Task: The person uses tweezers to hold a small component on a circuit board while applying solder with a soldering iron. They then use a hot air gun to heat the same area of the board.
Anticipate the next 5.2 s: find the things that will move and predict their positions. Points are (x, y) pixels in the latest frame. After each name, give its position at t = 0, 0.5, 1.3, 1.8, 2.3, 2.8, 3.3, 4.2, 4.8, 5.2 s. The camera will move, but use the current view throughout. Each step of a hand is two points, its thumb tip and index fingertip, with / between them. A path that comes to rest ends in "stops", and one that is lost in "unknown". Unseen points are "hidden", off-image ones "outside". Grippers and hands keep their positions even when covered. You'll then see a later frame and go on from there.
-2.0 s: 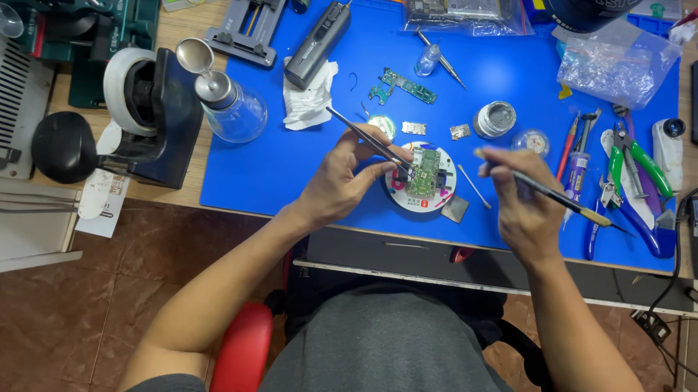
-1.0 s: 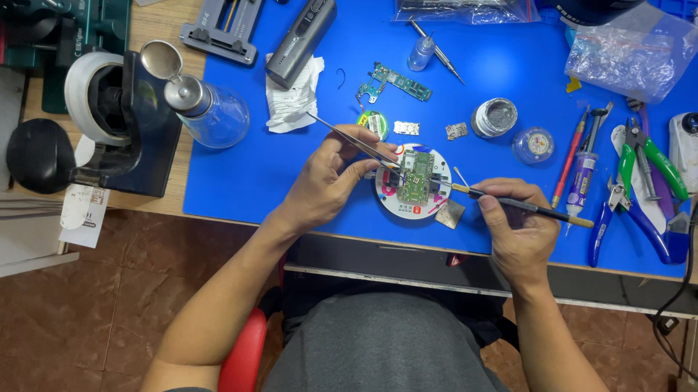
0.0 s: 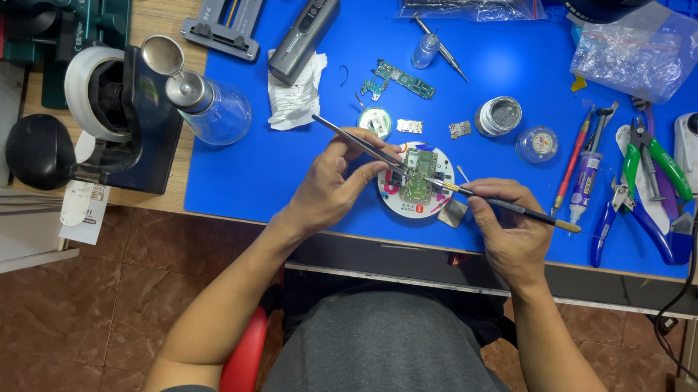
metal tweezers: (360, 143) (358, 162) (363, 163) (354, 158) (358, 160) stops
left hand: (392, 166)/(392, 147) (386, 176)/(385, 158) (386, 175)/(389, 159) (383, 176)/(383, 158) (385, 176)/(386, 160) stops

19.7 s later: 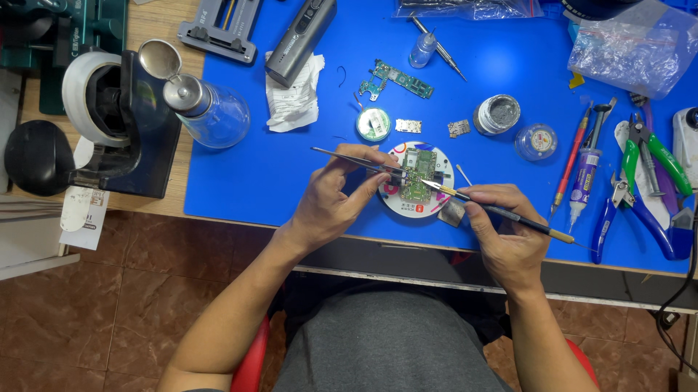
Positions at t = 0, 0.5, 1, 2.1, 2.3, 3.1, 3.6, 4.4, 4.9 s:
metal tweezers: (360, 160) (360, 160) (360, 161) (357, 161) (351, 158) (334, 179) (332, 175) (344, 176) (346, 181)
black and gold precision knife: (498, 210) (498, 211) (498, 211) (498, 211) (507, 212) (536, 184) (536, 217) (508, 212) (554, 239)
left hand: (385, 176)/(386, 160) (385, 176)/(386, 160) (385, 176)/(387, 160) (385, 177)/(385, 160) (380, 173)/(376, 155) (367, 191)/(361, 174) (362, 190)/(354, 174) (375, 188)/(372, 175) (374, 195)/(370, 180)
right hand: (465, 201)/(472, 199) (465, 201)/(472, 200) (465, 201)/(473, 200) (465, 201)/(473, 200) (476, 198)/(485, 196) (542, 178)/(559, 162) (531, 87)/(521, 67) (505, 229)/(514, 212) (564, 250)/(584, 246)

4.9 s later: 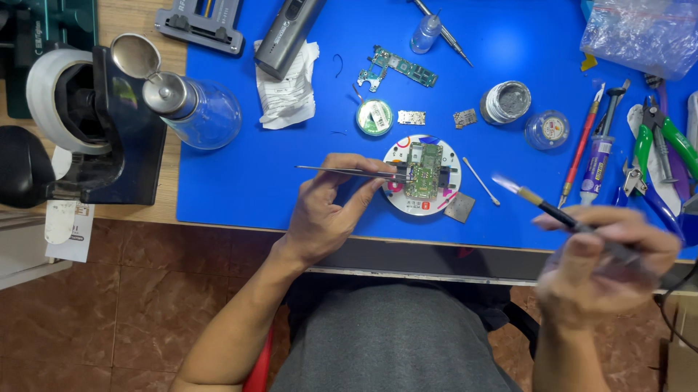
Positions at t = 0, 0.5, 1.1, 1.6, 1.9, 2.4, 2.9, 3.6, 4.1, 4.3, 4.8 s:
black and gold precision knife: (575, 224) (516, 238) (502, 244) stops
left hand: (380, 185)/(376, 169) (383, 181)/(383, 169) (384, 183)/(386, 172) stops
right hand: (581, 234)/(600, 229) (484, 217)/(496, 211) (465, 215)/(471, 209) (460, 213)/(466, 208) stops

